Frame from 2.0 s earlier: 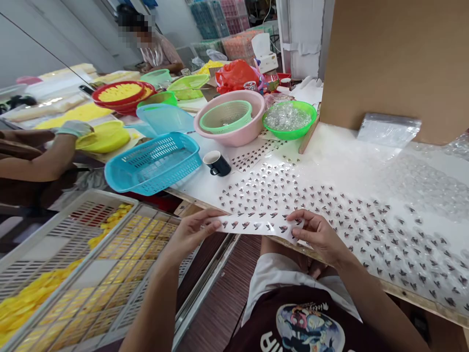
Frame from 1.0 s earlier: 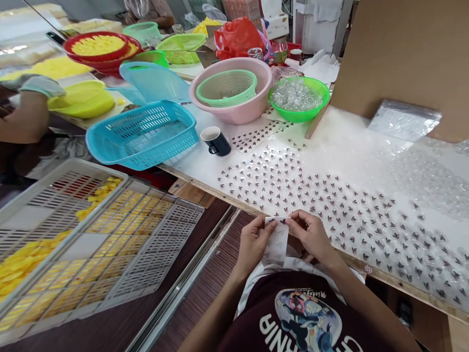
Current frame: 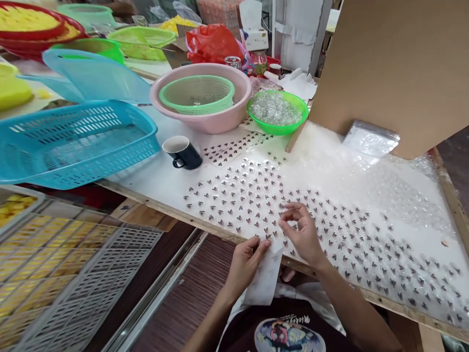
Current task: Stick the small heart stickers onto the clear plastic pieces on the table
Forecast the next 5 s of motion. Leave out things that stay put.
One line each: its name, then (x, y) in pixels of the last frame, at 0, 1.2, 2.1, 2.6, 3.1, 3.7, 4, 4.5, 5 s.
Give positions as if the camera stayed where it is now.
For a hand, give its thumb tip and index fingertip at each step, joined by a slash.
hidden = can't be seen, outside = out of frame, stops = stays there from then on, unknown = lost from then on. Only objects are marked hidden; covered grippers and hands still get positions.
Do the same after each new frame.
strip of heart stickers: (267, 271) (249, 238) (253, 238) (253, 240) (254, 252) (255, 236) (254, 235) (260, 231) (255, 231)
left hand: (268, 241)/(254, 259) (261, 229)/(250, 246) (262, 231)/(252, 246) (260, 228)/(250, 245) (268, 226)/(266, 239) (258, 225)/(260, 230) (257, 224)/(253, 239) (262, 227)/(262, 235) (258, 227)/(258, 236)
right hand: (279, 221)/(285, 208) (283, 166)/(287, 156) (285, 174)/(287, 176) (286, 175)/(286, 173) (259, 230)/(258, 226) (265, 226)/(264, 224) (267, 218)/(269, 221) (273, 200)/(281, 189) (289, 184)/(292, 172)

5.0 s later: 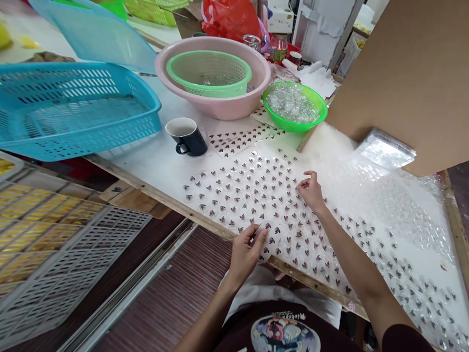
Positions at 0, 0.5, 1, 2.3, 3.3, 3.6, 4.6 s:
right hand: (299, 187)/(303, 175) (307, 180)/(307, 182) (306, 185)/(305, 181) (268, 221)/(271, 204) (299, 172)/(300, 163) (298, 169)/(297, 162) (300, 162)/(301, 167)

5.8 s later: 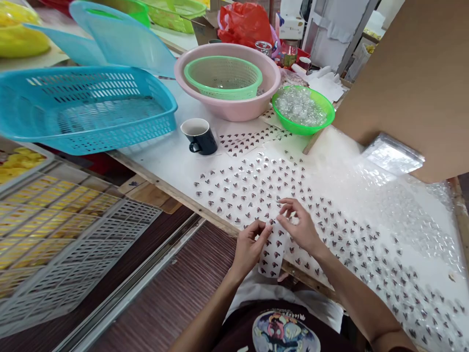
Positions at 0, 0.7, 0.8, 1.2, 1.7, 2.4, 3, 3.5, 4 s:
right hand: (279, 216)/(279, 205) (314, 160)/(320, 153) (311, 161)/(317, 153) (309, 162)/(311, 154) (313, 159)/(312, 160) (316, 161)/(313, 160) (280, 225)/(284, 228) (286, 213)/(287, 216) (283, 202)/(290, 185)

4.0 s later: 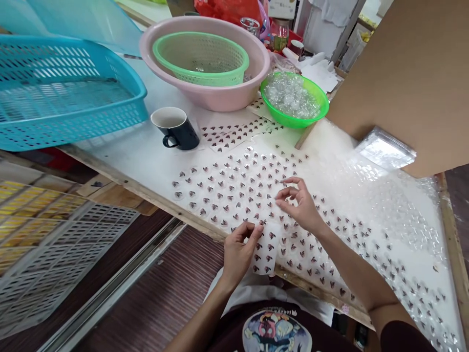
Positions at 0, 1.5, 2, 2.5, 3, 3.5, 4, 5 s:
left hand: (260, 228)/(258, 239) (262, 228)/(261, 239) (260, 227)/(258, 239) (261, 227)/(262, 232) (263, 228)/(261, 237) (263, 228)/(262, 238) (263, 229)/(261, 238) (266, 229)/(265, 228)
right hand: (272, 204)/(281, 186) (307, 163)/(306, 164) (289, 176)/(289, 181) (271, 225)/(273, 226) (263, 220)/(268, 202) (303, 175)/(310, 166) (309, 172)/(309, 171) (271, 230)/(274, 236)

